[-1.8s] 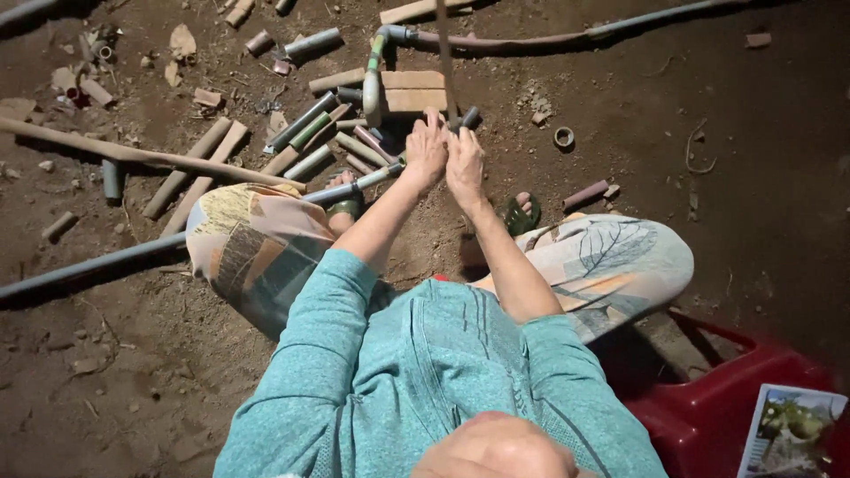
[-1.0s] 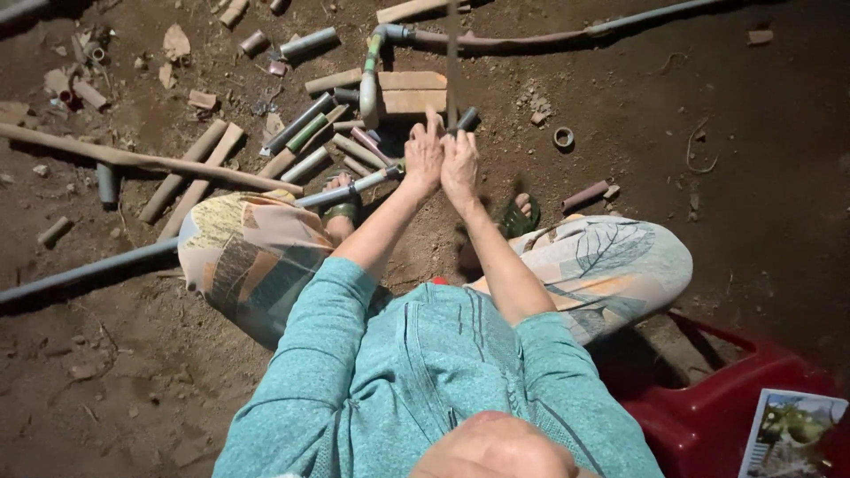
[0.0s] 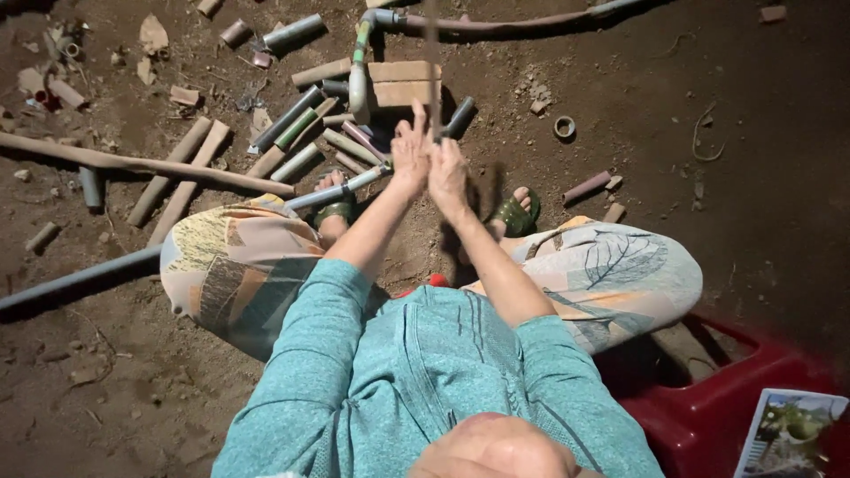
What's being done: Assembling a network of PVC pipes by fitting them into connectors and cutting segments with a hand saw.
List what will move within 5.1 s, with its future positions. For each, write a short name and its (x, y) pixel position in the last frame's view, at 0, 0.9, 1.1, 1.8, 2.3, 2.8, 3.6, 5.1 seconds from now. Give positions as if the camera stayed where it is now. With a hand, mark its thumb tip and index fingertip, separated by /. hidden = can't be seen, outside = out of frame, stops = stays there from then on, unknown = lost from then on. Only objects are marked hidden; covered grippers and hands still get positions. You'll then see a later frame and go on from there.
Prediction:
hand saw: (434, 80) (412, 98) (440, 92) (418, 98) (454, 97) (478, 93) (443, 109) (436, 106)
short green PVC pipe: hidden (407, 161) (410, 158) (408, 152) (417, 145) (407, 93) stops
left hand: (429, 143)/(434, 106) (408, 140)/(420, 104) (418, 143)/(432, 110) (416, 141)/(430, 110) (414, 136)/(418, 113) (402, 98)/(408, 79) (397, 93)/(404, 78) (404, 90)/(403, 87)
right hand: (434, 146)/(432, 150) (427, 150)/(426, 156) (441, 140)/(436, 148) (433, 148)/(431, 154) (450, 139)/(444, 144) (472, 145)/(463, 154) (455, 153)/(461, 159) (453, 147)/(458, 153)

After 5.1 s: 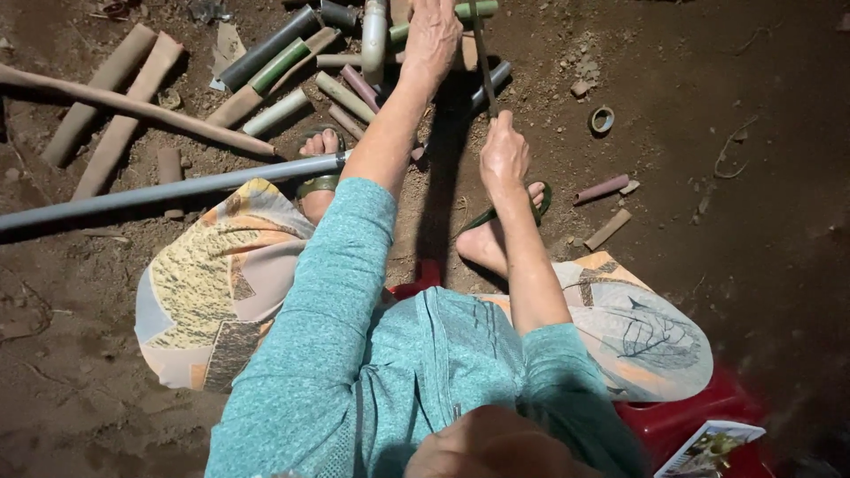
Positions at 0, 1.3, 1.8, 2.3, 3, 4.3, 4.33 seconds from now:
hand saw: (483, 61) (477, 38) (476, 40) (373, 126) (475, 130) (476, 51) (475, 45)
right hand: (493, 120)/(496, 129) (491, 93)/(489, 90) (491, 90)/(490, 92) (474, 243)/(479, 212) (563, 341)/(514, 321) (492, 98)/(487, 101) (492, 94)/(486, 95)

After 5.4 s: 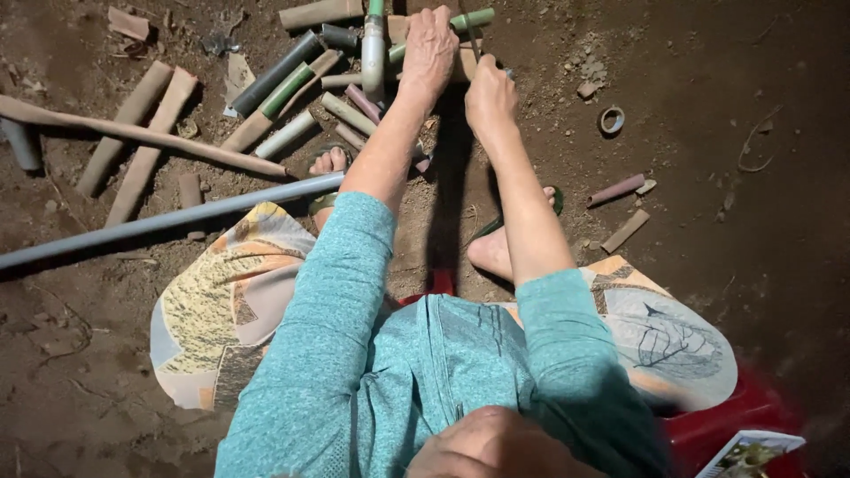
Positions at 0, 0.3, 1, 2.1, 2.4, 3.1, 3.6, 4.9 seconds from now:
hand saw: (470, 29) (480, 61) (70, 426) (525, 22) (485, 63) (473, 42) (473, 38) (482, 58)
right hand: (491, 83)/(486, 77) (495, 113)/(497, 118) (278, 419)/(229, 371) (522, 89)/(512, 90) (501, 114)/(503, 123) (492, 96)/(490, 95) (494, 94)/(489, 91) (505, 113)/(498, 125)

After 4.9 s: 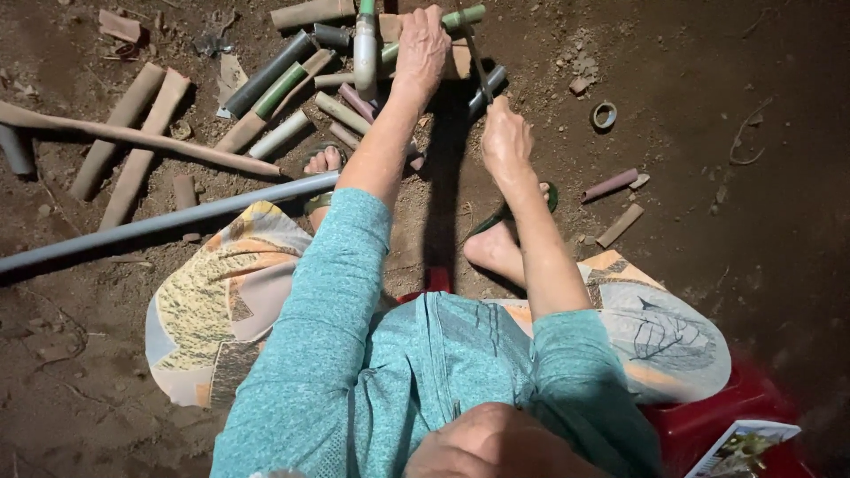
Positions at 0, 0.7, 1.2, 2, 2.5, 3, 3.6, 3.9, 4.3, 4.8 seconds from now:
hand saw: (475, 56) (474, 62) (471, 62) (536, 195) (655, 139) outside (472, 28) stops
left hand: (429, 37)/(433, 36) (428, 34)/(430, 31) (426, 35)/(429, 33) (421, 37)/(426, 26) (435, 21)/(443, 14) (426, 42)/(429, 38) (434, 47)/(439, 38) (451, 43)/(448, 22) (616, 223)/(622, 229) (552, 315)/(588, 321)
right hand: (499, 109)/(492, 122) (500, 119)/(492, 133) (494, 111)/(493, 116) (560, 176)/(551, 191) (664, 191)/(658, 193) (568, 24)/(565, 7) (485, 84)/(492, 80) (482, 74)/(490, 77) (484, 79)/(492, 81) (487, 80)/(493, 83)

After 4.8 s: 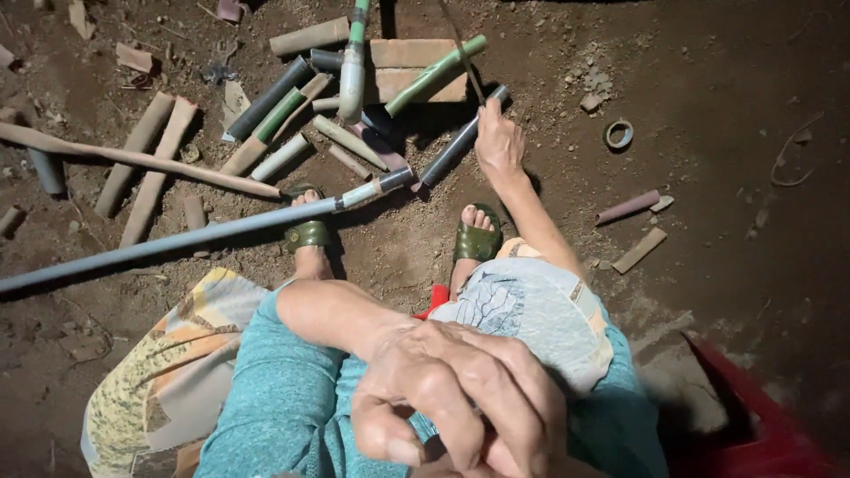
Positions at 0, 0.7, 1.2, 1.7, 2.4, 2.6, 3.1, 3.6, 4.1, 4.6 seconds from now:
hand saw: (464, 56) (456, 33) (468, 69) (469, 62) (469, 63) (477, 81) (476, 82) (477, 90) (476, 80) (470, 61)
short green PVC pipe: (436, 74) (436, 74) (435, 61) (436, 68) (435, 66) (436, 64) (434, 59) stops
left hand: (423, 455)/(468, 462) (474, 174)/(461, 160) (416, 72)/(431, 57) (438, 67)/(424, 71) (434, 65)/(429, 71) (433, 65)/(429, 69) (438, 63)/(429, 62) (435, 64)/(429, 55) stops
right hand: (480, 108)/(487, 110) (484, 109)/(486, 109) (484, 111)/(489, 116) (488, 111)/(492, 115) (486, 111)/(489, 112) (490, 126)/(493, 132) (490, 133)/(494, 137) (493, 139)/(496, 145) (490, 132)/(494, 134) (494, 126)/(494, 128)

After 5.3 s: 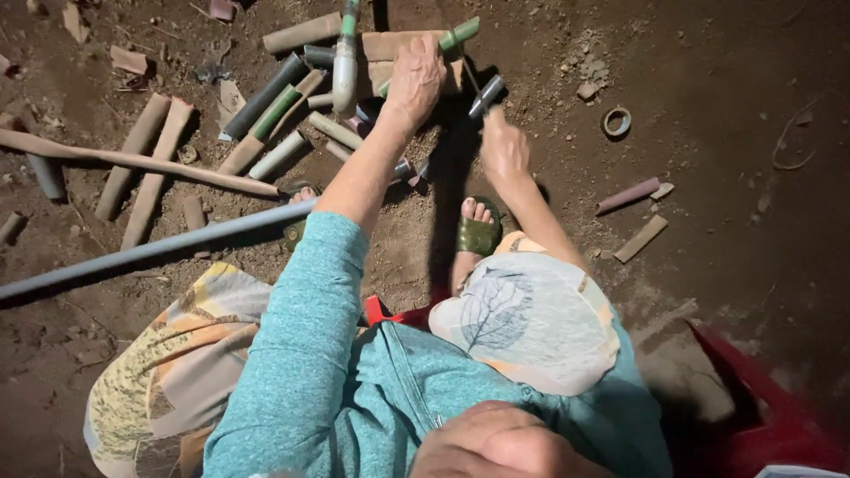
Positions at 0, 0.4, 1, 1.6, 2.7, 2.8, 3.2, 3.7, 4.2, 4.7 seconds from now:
hand saw: (469, 69) (472, 87) (469, 78) (458, 60) (476, 80) (473, 76) (471, 82) (472, 84) (462, 75) (455, 64)
right hand: (485, 115)/(489, 118) (491, 136)/(493, 141) (485, 121)/(493, 128) (478, 96)/(478, 103) (496, 123)/(499, 133) (493, 112)/(494, 120) (495, 131)/(498, 132) (491, 133)/(494, 136) (483, 129)/(486, 131) (477, 114)/(480, 117)

